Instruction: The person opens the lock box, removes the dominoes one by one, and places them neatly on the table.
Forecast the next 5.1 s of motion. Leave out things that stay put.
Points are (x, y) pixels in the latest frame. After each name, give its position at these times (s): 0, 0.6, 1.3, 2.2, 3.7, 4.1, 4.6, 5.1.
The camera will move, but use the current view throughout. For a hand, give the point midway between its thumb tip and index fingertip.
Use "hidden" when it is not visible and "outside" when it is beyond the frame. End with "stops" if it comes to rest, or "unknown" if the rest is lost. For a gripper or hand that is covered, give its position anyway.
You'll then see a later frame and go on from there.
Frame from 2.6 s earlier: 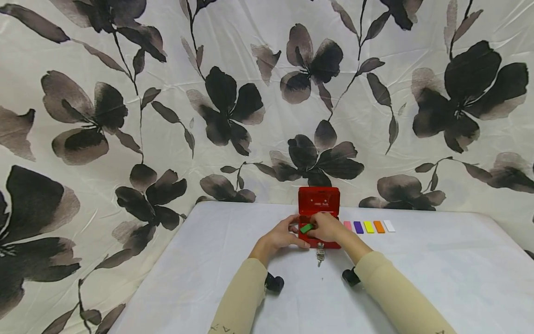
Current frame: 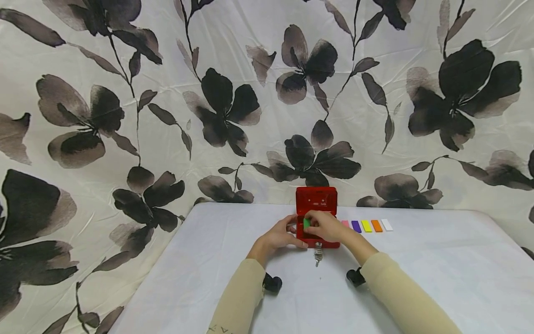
green domino: (307, 224) (317, 221) (334, 222) (356, 224) (396, 222) stops
right hand: (297, 224) (307, 222) (323, 223) (344, 225) (384, 223) stops

